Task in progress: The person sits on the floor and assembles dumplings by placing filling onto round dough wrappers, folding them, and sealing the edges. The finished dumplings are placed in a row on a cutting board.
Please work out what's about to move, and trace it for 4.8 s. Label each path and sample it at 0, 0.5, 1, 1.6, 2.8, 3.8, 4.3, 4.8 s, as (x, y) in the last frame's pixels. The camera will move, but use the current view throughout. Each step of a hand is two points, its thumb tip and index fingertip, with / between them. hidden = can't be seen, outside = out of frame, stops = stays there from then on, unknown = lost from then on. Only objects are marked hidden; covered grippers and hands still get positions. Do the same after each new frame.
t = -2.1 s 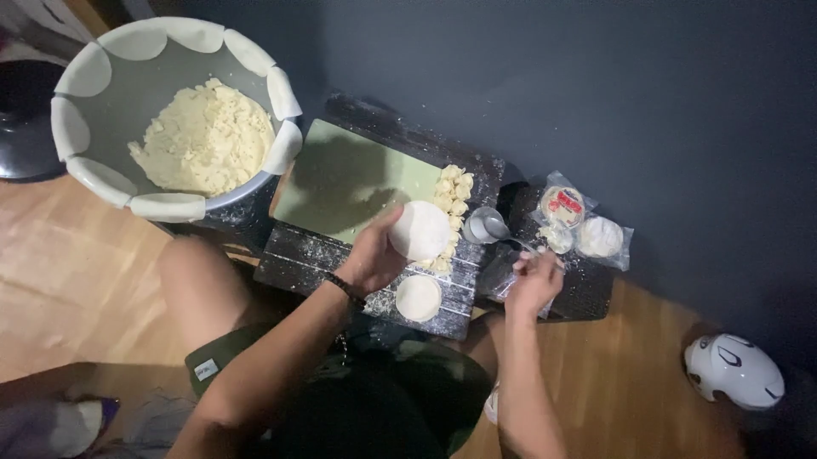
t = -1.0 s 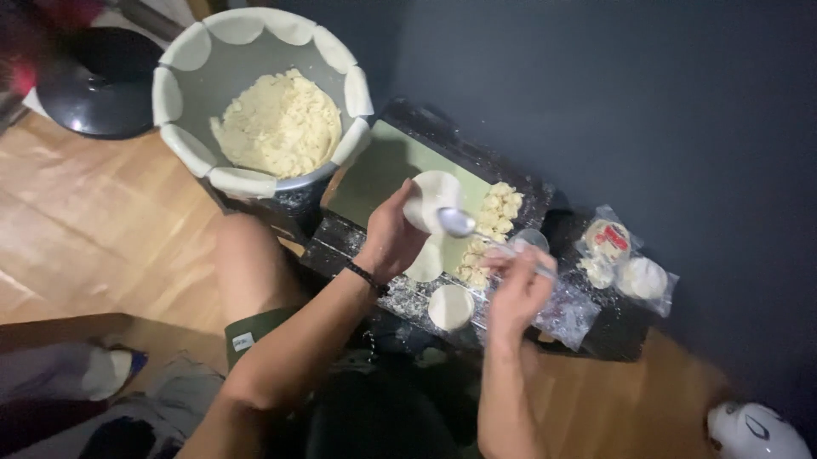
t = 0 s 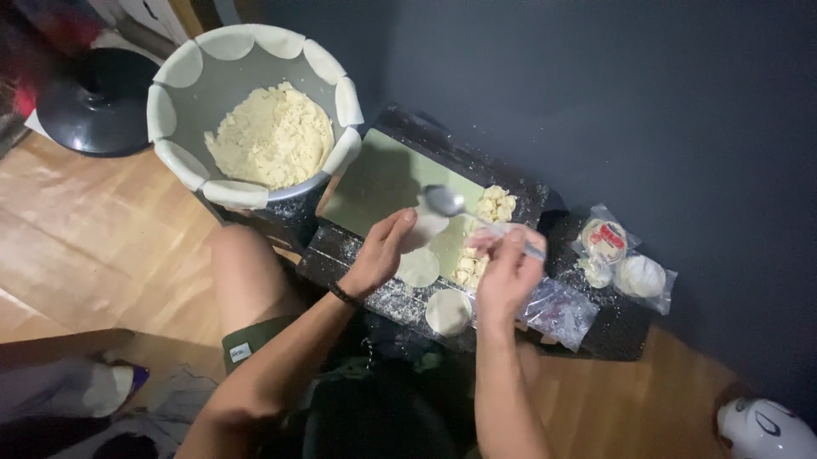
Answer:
metal spoon: (477, 219) (485, 225) (470, 241) (464, 238) (457, 239) (487, 239) (463, 271) (453, 288)
round white dough wrapper: (424, 224) (403, 212) (393, 206) (408, 211) (389, 206) (355, 222) (298, 193) (305, 186)
left hand: (419, 207)/(430, 209) (384, 185)/(400, 193) (371, 188)/(392, 187) (384, 194)/(405, 193) (372, 177)/(393, 183) (353, 199)/(360, 201) (304, 163)/(303, 152) (315, 166)/(306, 175)
right hand: (522, 231)/(514, 228) (534, 237)/(524, 234) (517, 239)/(508, 242) (513, 235)/(502, 238) (500, 233)/(488, 235) (535, 240)/(516, 250) (499, 258)/(486, 269) (470, 260)/(453, 268)

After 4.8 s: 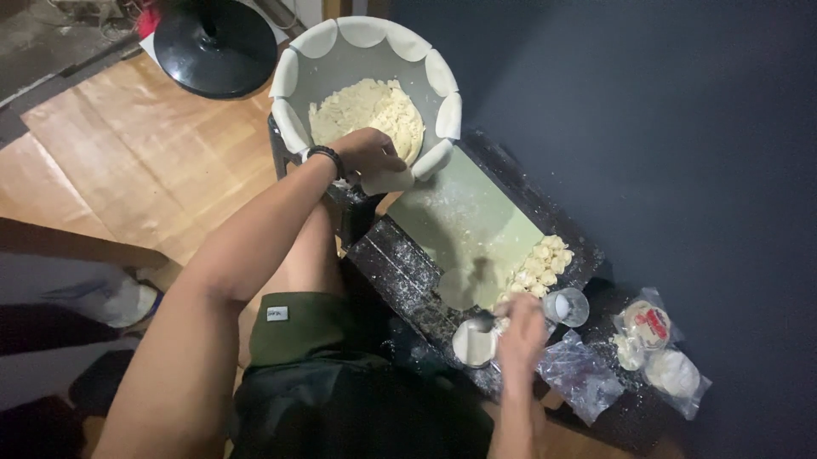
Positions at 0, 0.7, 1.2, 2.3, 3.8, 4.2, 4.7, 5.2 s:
metal spoon: (498, 321) (401, 245) (405, 244) (399, 236) hidden hidden (584, 331) hidden
round white dough wrapper: (457, 289) (457, 289) (457, 289) (457, 289) (457, 289) (457, 289) (461, 293) (474, 294)
left hand: (405, 164)/(392, 170) (403, 170)/(389, 167) (401, 149)/(392, 154) (372, 214)/(374, 209) (464, 282)/(465, 279) (435, 266)/(443, 256) (467, 282)/(466, 275) (482, 295)/(482, 288)
right hand: (525, 300)/(503, 303) (403, 203)/(402, 211) (404, 203)/(406, 207) (398, 195)/(402, 205) unknown

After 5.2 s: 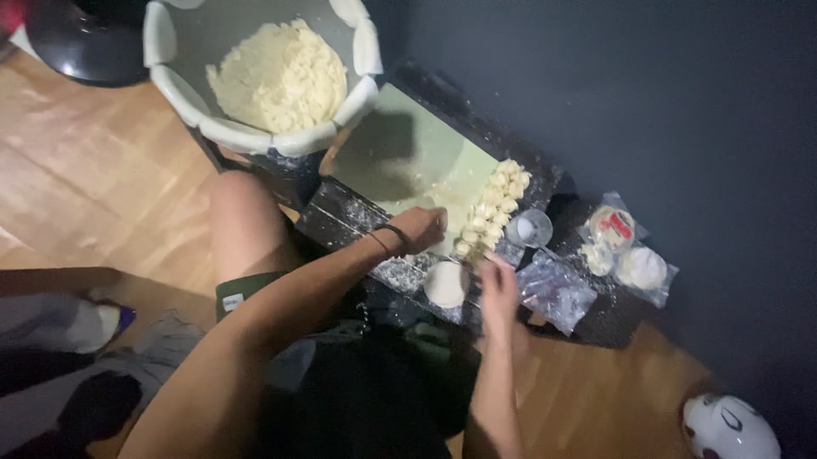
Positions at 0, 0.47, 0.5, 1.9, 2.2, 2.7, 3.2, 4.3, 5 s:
metal spoon: hidden hidden hidden hidden (549, 236) (579, 255) (516, 271) (575, 258) hidden
round white dough wrapper: (433, 237) (436, 226) (437, 224) (465, 240) (458, 233) (472, 231) (463, 205) (406, 203) (142, 34)
left hand: (441, 236)/(440, 229) (428, 204)/(431, 187) (425, 205)/(427, 190) (461, 240)/(468, 237) (462, 230)/(470, 219) (474, 222)/(485, 217) (471, 197)/(478, 190) (376, 159)/(415, 168) outside
right hand: (492, 264)/(497, 259) (457, 228)/(459, 206) (458, 228)/(463, 204) (542, 242)/(552, 248) (552, 239)/(548, 237) (613, 266)/(607, 266) (562, 268)/(560, 276) (588, 254)/(580, 263) (333, 98)/(342, 79)

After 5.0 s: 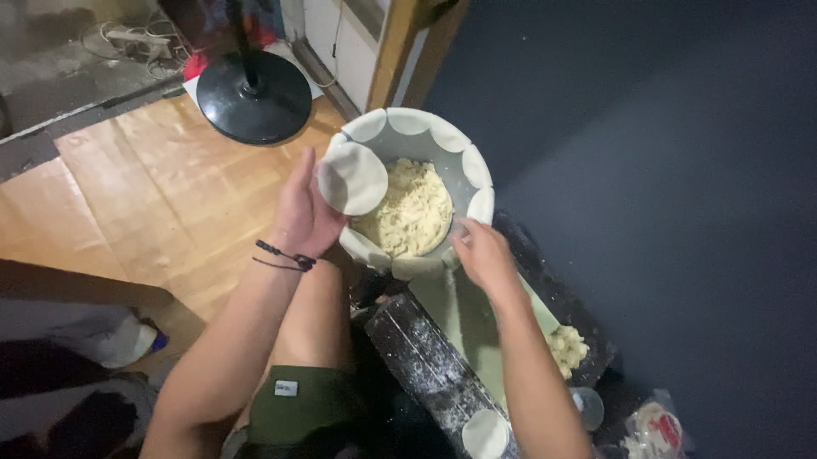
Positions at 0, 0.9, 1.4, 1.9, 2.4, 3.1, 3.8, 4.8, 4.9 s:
round white dough wrapper: (352, 179) (357, 176) (325, 194) (337, 216) (415, 303) (461, 335) (453, 334) (525, 354) (532, 353)
small lump of pale yellow filling: hidden hidden (439, 194) (448, 200) (512, 280) (489, 315) hidden (567, 371) (568, 364)
left hand: (313, 143)/(359, 143) (323, 137)/(362, 149) (292, 159)/(331, 163) (303, 178)/(343, 179) (406, 255)/(429, 267) (472, 301)/(476, 309) (460, 293)/(467, 304) (536, 297)/(544, 320) (524, 296)/(549, 332)
right hand: (451, 241)/(460, 224) (428, 232)/(430, 223) (434, 208)/(437, 198) (437, 195)/(438, 197) (520, 270)/(513, 272) (492, 308)/(484, 306) (555, 327)/(541, 353) (569, 347)/(571, 352) (569, 345)/(563, 346)

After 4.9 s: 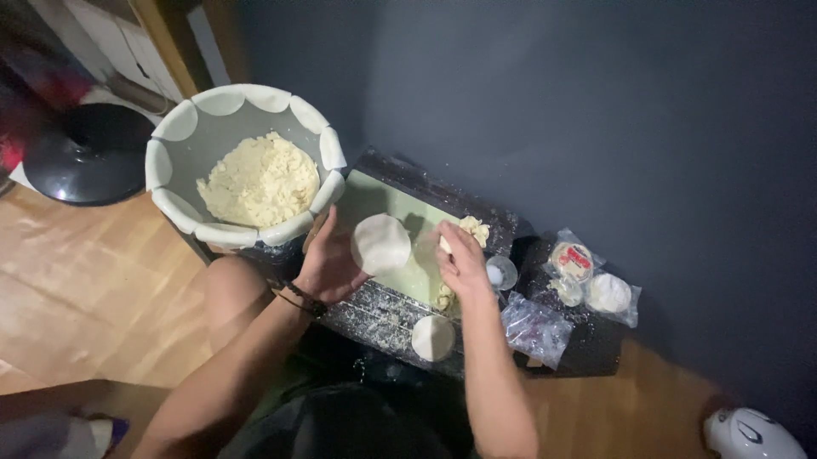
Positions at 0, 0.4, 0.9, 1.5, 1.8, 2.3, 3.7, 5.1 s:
round white dough wrapper: (380, 245) (379, 253) (363, 266) (341, 261) (343, 256) (354, 249) (393, 239) (398, 235)
small lump of pale yellow filling: (446, 245) (450, 252) (441, 252) (430, 251) (433, 245) (447, 254) (465, 260) hidden
left hand: (343, 200)/(392, 222) (327, 210)/(389, 221) (311, 222)/(373, 232) (292, 218)/(351, 224) (300, 214)/(355, 222) (318, 207)/(365, 218) (362, 195)/(403, 212) (355, 194)/(407, 211)
right hand: (439, 229)/(436, 233) (445, 224)/(445, 240) (444, 233)/(445, 261) (428, 232)/(428, 244) (437, 224)/(433, 249) (454, 224)/(445, 244) (468, 233)/(465, 254) (476, 226)/(472, 259)

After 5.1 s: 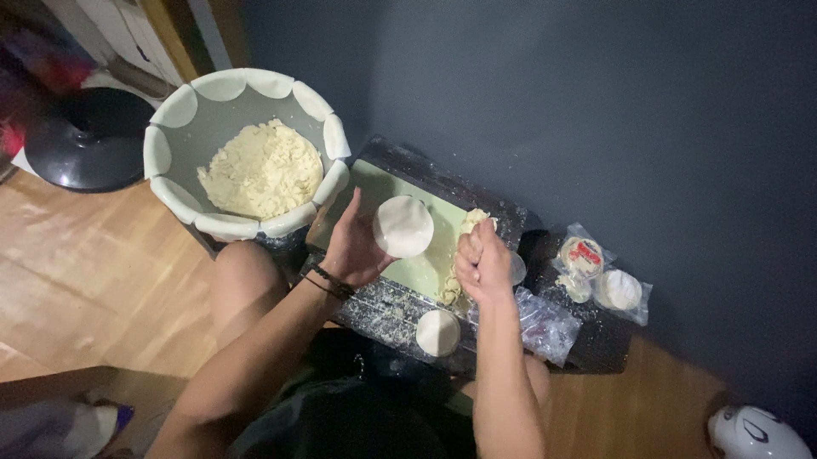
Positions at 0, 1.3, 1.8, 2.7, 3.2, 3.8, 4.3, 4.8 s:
round white dough wrapper: (402, 226) (381, 231) (383, 236) (390, 238) (400, 242) (405, 249) (408, 242) (418, 252)
small lump of pale yellow filling: hidden (492, 253) (509, 259) hidden hidden (471, 240) (479, 238) (432, 247)
left hand: (358, 182)/(413, 200) (357, 185)/(390, 205) (363, 193)/(391, 209) (370, 198)/(399, 213) (379, 204)/(410, 217) (384, 207)/(418, 222) (386, 203)/(417, 214) (427, 224)/(440, 226)
right hand: (485, 217)/(479, 252) (508, 223)/(493, 248) (512, 233)/(507, 235) (502, 213)/(491, 237) (493, 213)/(480, 243) (476, 221)/(469, 225) (466, 230)/(460, 227) (422, 257)/(432, 239)

